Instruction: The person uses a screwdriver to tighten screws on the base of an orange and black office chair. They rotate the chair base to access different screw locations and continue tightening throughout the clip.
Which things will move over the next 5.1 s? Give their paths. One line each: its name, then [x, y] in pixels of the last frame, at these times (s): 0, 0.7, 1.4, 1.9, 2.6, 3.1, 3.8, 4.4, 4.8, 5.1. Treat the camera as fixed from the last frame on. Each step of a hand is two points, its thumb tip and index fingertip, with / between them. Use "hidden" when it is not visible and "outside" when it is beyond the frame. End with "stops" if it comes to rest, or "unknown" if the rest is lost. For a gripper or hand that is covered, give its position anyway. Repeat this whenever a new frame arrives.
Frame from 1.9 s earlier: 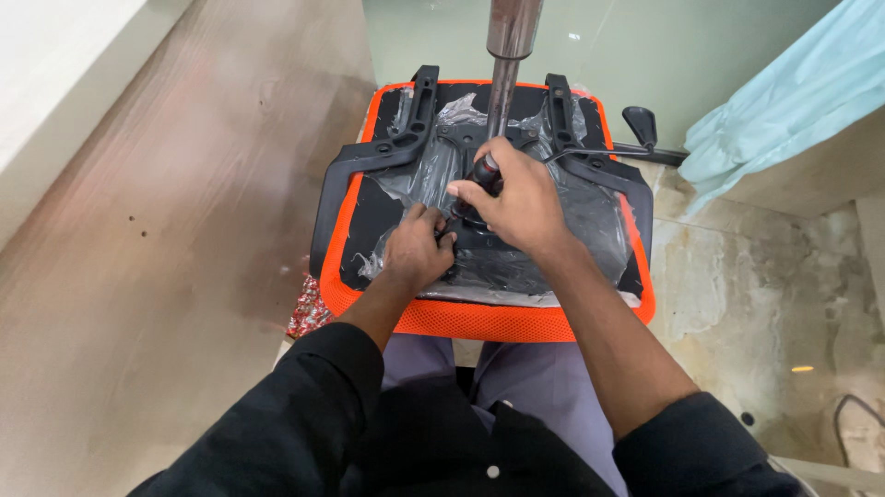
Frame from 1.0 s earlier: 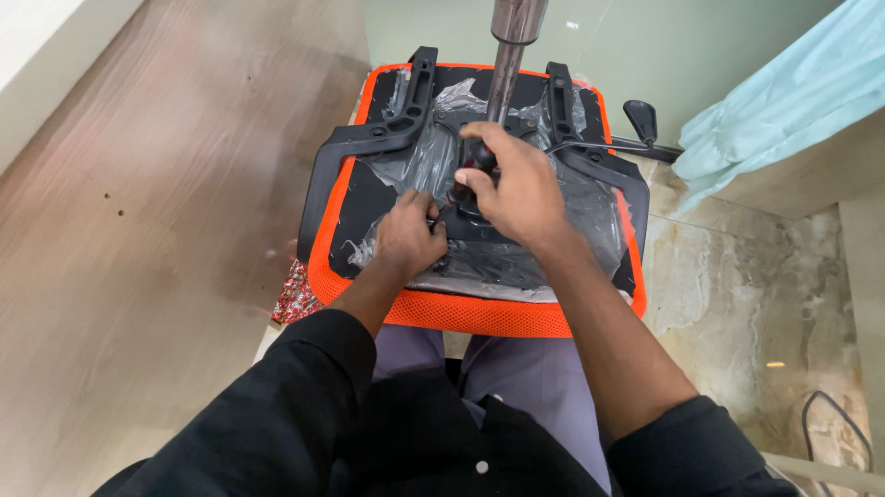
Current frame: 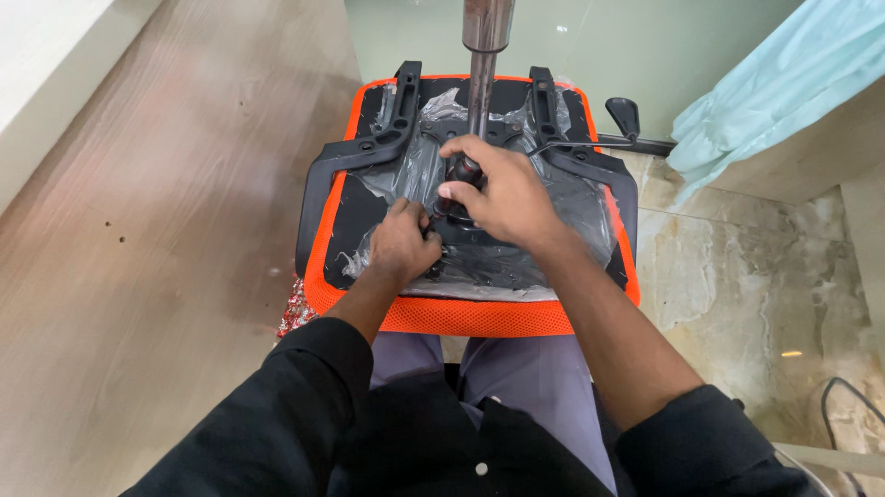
right hand: [443, 190]/[447, 157] [447, 183]/[476, 174] [449, 186]/[470, 165] [443, 194]/[471, 165] [441, 183]/[443, 156] [454, 191]/[437, 157] [443, 198]/[445, 174] [428, 180]/[460, 156] [431, 180]/[440, 151] [439, 195]/[430, 171]

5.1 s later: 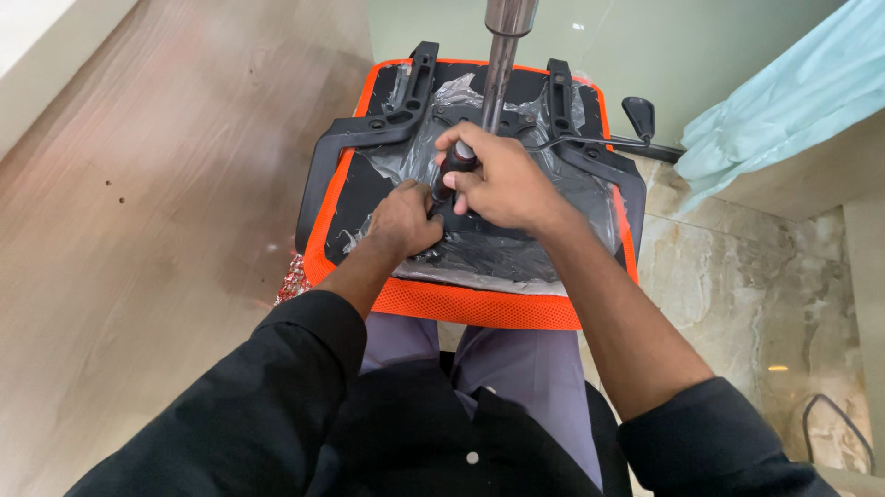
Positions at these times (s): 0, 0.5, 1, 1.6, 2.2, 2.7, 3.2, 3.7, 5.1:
black and red screwdriver: [448, 175] [447, 170] [453, 165] [462, 173] [514, 141] [528, 154] [515, 175] [539, 180] [505, 206]
orange and black office chair seat: [473, 192] [473, 192] [473, 192] [473, 192] [473, 192] [478, 192] [474, 192] [464, 179] [449, 179]
left hand: [436, 220]/[427, 207] [441, 218]/[429, 207] [436, 216]/[430, 210] [438, 222]/[430, 211] [433, 229]/[444, 179] [440, 231]/[445, 183] [503, 156]/[491, 130] [472, 159]/[469, 143] [450, 193]/[451, 172]
right hand: [448, 180]/[441, 155] [443, 176]/[429, 139] [458, 168]/[439, 122] [449, 183]/[453, 147] [545, 106]/[569, 93] [576, 113]/[559, 125] [521, 120]/[519, 130] [571, 137]/[562, 154] [512, 175]/[506, 196]

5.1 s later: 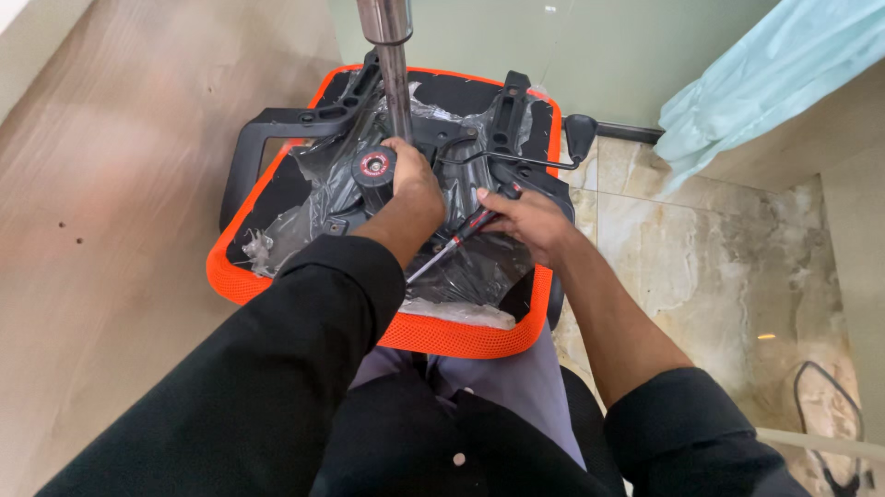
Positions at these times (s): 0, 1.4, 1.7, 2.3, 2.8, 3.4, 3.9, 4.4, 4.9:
black and red screwdriver: [473, 225] [517, 12] [581, 3] [605, 208] [626, 251] [607, 215] [537, 145] [527, 140] [517, 142]
orange and black office chair seat: [408, 204] [421, 195] [430, 196] stops
left hand: [415, 212]/[415, 189] [431, 209]/[433, 186] [439, 211]/[443, 188] [440, 208]/[443, 187] [441, 206]/[442, 188] [445, 215]/[441, 189] [442, 221]/[439, 204] [443, 217]/[446, 196] [447, 210]/[442, 184]
right hand: [476, 192]/[474, 213] outside outside [566, 213]/[619, 198] [574, 217]/[594, 222] [573, 219]/[589, 215] [550, 88]/[555, 77] [517, 133]/[542, 106] [535, 116]/[549, 84]

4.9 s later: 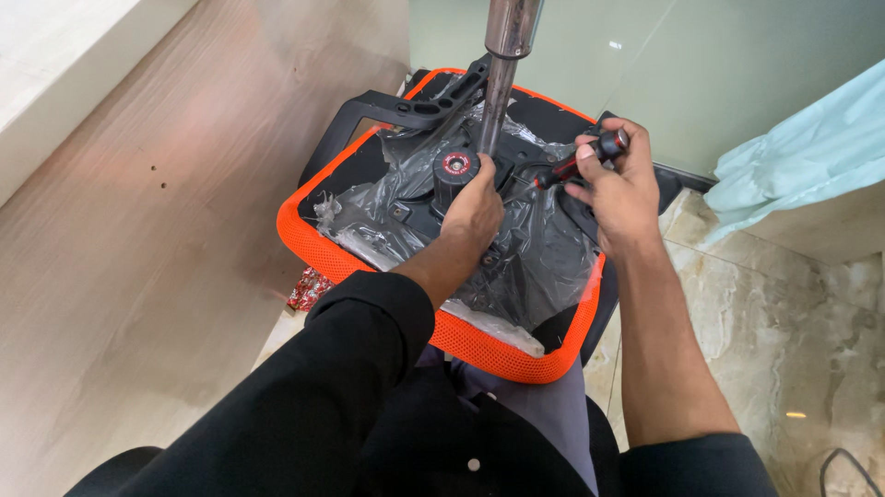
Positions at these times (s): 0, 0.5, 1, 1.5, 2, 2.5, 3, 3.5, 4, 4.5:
black and red screwdriver: [561, 171] [551, 176] [534, 160] [535, 162] [536, 161] [536, 160] [537, 171] stops
left hand: [480, 228]/[479, 201] [468, 239]/[477, 214] [469, 241]/[482, 215] [462, 249]/[480, 225] [460, 245]/[483, 220] [464, 245]/[483, 220] [465, 243]/[486, 215] [467, 244]/[488, 216] [471, 238]/[494, 207] [471, 237]/[489, 210]
right hand: [584, 149]/[603, 120] [573, 153]/[597, 131] [550, 147]/[575, 110] [546, 148]/[575, 110] [554, 149]/[577, 102] [551, 142]/[583, 105] [551, 149]/[578, 136] [555, 146]/[572, 145] [547, 144]/[569, 127] [552, 157]/[560, 118]

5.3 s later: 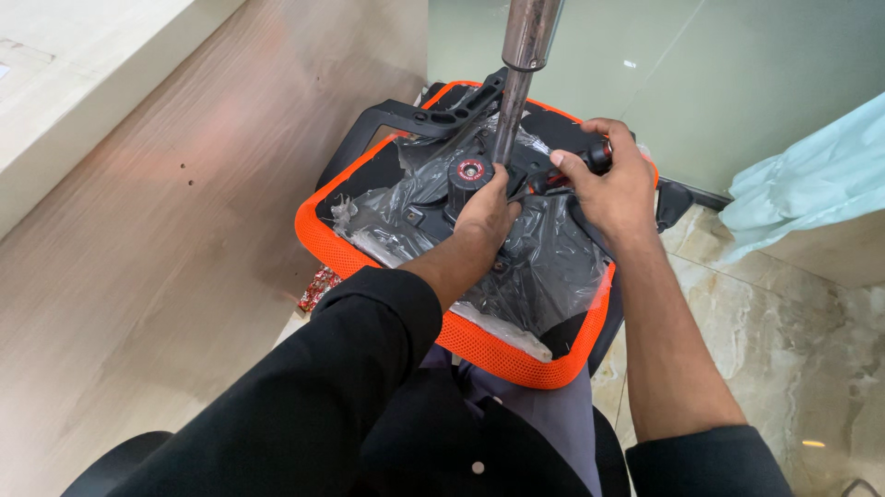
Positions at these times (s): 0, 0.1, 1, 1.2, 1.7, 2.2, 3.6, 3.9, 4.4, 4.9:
black and red screwdriver: [552, 178] [548, 180] [545, 181] [547, 184] [543, 183] [538, 193] [543, 188] [537, 188] [542, 198] [557, 186]
left hand: [481, 238]/[508, 206] [483, 237]/[509, 205] [486, 242]/[511, 206] [485, 239]/[507, 206] [490, 240]/[507, 211] [492, 238]/[505, 209] [494, 236]/[518, 202] [490, 240]/[506, 205] [489, 236]/[502, 211] [502, 209]/[511, 192]
right hand: [556, 160]/[584, 129] [559, 160]/[586, 137] [559, 164]/[588, 159] [561, 163]/[579, 132] [559, 173]/[567, 133] [557, 187]/[572, 140] [561, 156]/[598, 159] [552, 176]/[567, 140] [557, 182]/[582, 169] [576, 168]/[593, 157]

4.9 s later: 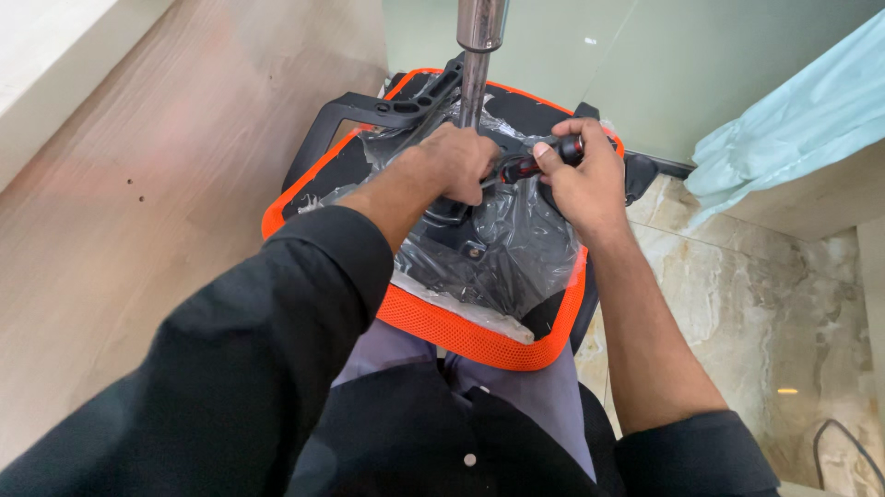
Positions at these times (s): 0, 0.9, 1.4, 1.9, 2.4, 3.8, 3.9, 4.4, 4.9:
right hand: [539, 147]/[555, 134] [525, 141]/[547, 127] [515, 160]/[531, 139] [522, 144]/[550, 140] [513, 158]/[542, 136] [517, 167]/[524, 128] [517, 165]/[528, 125] [524, 161]/[535, 134] [520, 173]/[539, 156]

